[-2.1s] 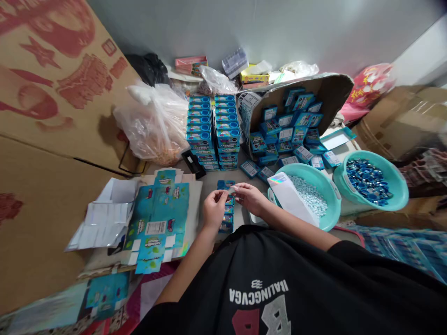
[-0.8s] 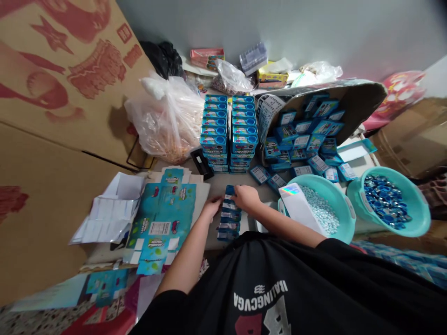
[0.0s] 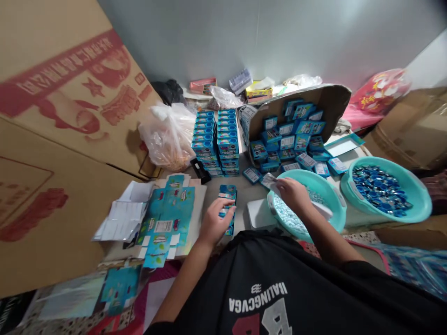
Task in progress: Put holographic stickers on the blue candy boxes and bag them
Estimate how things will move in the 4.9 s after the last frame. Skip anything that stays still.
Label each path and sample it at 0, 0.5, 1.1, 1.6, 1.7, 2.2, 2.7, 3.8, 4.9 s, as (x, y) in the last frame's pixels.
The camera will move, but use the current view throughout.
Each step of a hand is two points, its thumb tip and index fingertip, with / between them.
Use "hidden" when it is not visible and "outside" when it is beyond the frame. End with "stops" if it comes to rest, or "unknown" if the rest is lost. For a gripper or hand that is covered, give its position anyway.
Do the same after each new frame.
holographic sticker sheet: (297, 197) (276, 204) (267, 221) (312, 200) (310, 205) stops
holographic sticker: hidden hidden hidden (221, 209) (225, 206) (224, 195) (222, 192) (223, 188) hidden
left hand: (234, 207)/(235, 202) (238, 215)/(249, 202) (239, 222)/(245, 215) (225, 211)/(215, 193) (227, 210)/(220, 191) (228, 203)/(225, 192) (220, 192)/(224, 198) (220, 184)/(220, 190) (184, 306)/(182, 303)
right hand: (277, 187)/(273, 186) (244, 210)/(242, 214) (247, 206)/(243, 210) (273, 191)/(273, 179) (250, 205)/(244, 190) (225, 195)/(225, 197) (225, 188)/(232, 184) (227, 187)/(225, 188) (221, 190)/(226, 183)

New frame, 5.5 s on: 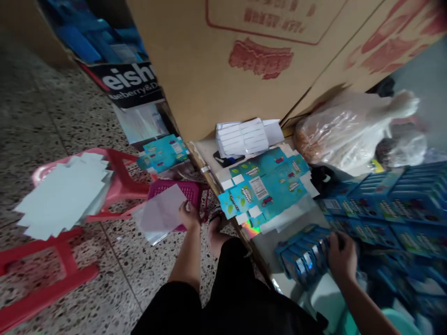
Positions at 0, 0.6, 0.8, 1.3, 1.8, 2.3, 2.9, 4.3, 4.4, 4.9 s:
clear plastic bag: hidden (294, 225) (283, 213) (284, 217) (304, 221) hidden hidden hidden outside hidden
left hand: (191, 204)/(189, 200) (279, 220)/(283, 197) (277, 213)/(279, 195) (275, 212)/(277, 194) (274, 219)/(278, 192) (361, 199)/(349, 217) outside unknown
right hand: (331, 235)/(335, 233) (322, 218)/(323, 211) (293, 207)/(294, 208) (295, 211)/(292, 217) (315, 213)/(312, 217) unknown

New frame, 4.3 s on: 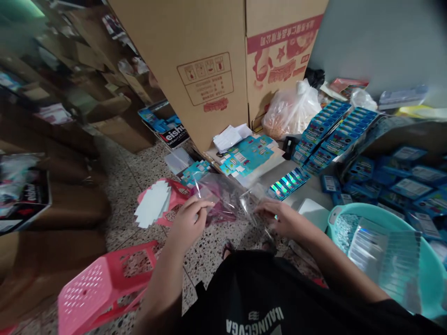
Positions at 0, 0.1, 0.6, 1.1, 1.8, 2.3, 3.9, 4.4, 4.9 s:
tray of blue candy boxes: (289, 183) (289, 183) (289, 183) (289, 183) (289, 183) (289, 183) hidden (294, 188) (284, 211)
clear plastic bag: (230, 203) (232, 210) (228, 203) (229, 208) (233, 207) (204, 205) hidden hidden (207, 206)
holographic sticker: (298, 177) (298, 177) (298, 177) (298, 177) (298, 177) (298, 177) (298, 177) (296, 176) (285, 194)
holographic sticker: (303, 174) (303, 174) (303, 174) (303, 174) (303, 174) (303, 174) (303, 174) (297, 171) (286, 188)
left hand: (206, 208)/(215, 206) (205, 208)/(212, 206) (215, 210)/(204, 199) (234, 209)/(227, 204) (228, 240)/(227, 243) (175, 217)/(181, 204) unknown
right hand: (264, 216)/(253, 216) (262, 224)/(253, 215) (278, 207)/(261, 202) (258, 231)/(247, 218) (263, 209)/(247, 193) (234, 236)/(224, 197) unknown

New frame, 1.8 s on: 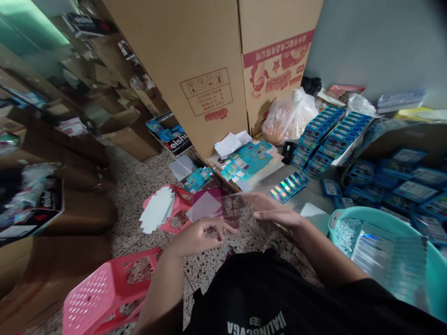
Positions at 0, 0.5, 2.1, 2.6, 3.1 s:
tray of blue candy boxes: (288, 187) (288, 187) hidden (292, 192) (283, 215)
clear plastic bag: (227, 209) (201, 208) hidden hidden (205, 210)
holographic sticker: (297, 181) (297, 181) (297, 181) (294, 180) (284, 198)
holographic sticker: (302, 178) (302, 178) (302, 178) (295, 176) (284, 192)
left hand: (223, 241)/(222, 244) (173, 220)/(180, 207) unknown
right hand: (256, 211)/(243, 196) (229, 238)/(220, 200) unknown

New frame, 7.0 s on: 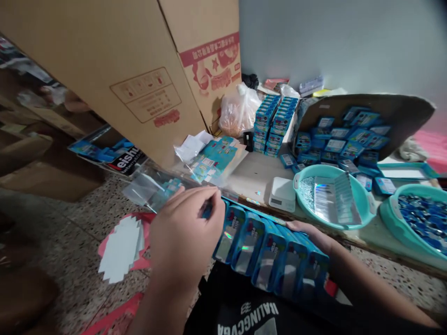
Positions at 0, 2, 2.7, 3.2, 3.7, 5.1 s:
tray of blue candy boxes: (258, 249) (253, 194) (249, 185) (249, 185) (250, 185) (255, 193)
clear plastic bag: (157, 191) (248, 175) (248, 175) (248, 174) (249, 176) (254, 186)
holographic sticker: hidden (249, 165) (247, 167) (247, 167) (248, 167) (253, 174)
left hand: (216, 197)/(222, 193) (242, 186)/(248, 184) (242, 186)/(239, 182) (240, 182)/(239, 180) (241, 183)/(242, 182) (243, 204)/(244, 205)
right hand: (284, 224)/(269, 235) (267, 192)/(259, 176) (257, 186)/(254, 177) (257, 181)/(256, 175) (258, 182)/(255, 173) (267, 205)/(266, 207)

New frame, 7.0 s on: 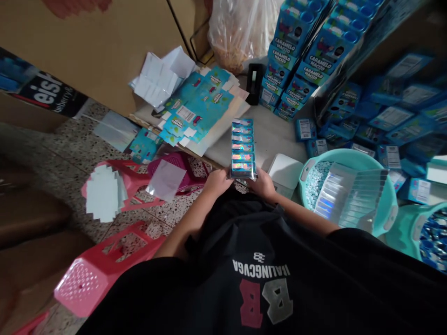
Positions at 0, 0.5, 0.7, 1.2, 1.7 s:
tray of blue candy boxes: (243, 149) (243, 151) (240, 147) (265, 144) outside
clear plastic bag: (243, 154) (243, 156) (239, 151) (265, 144) outside
left hand: (235, 178)/(233, 174) (228, 156)/(222, 151) (240, 146)/(239, 147) (280, 179)/(275, 174) outside/(320, 314)
right hand: (246, 178)/(248, 170) (259, 162)/(258, 156) (240, 145)/(243, 140) unknown

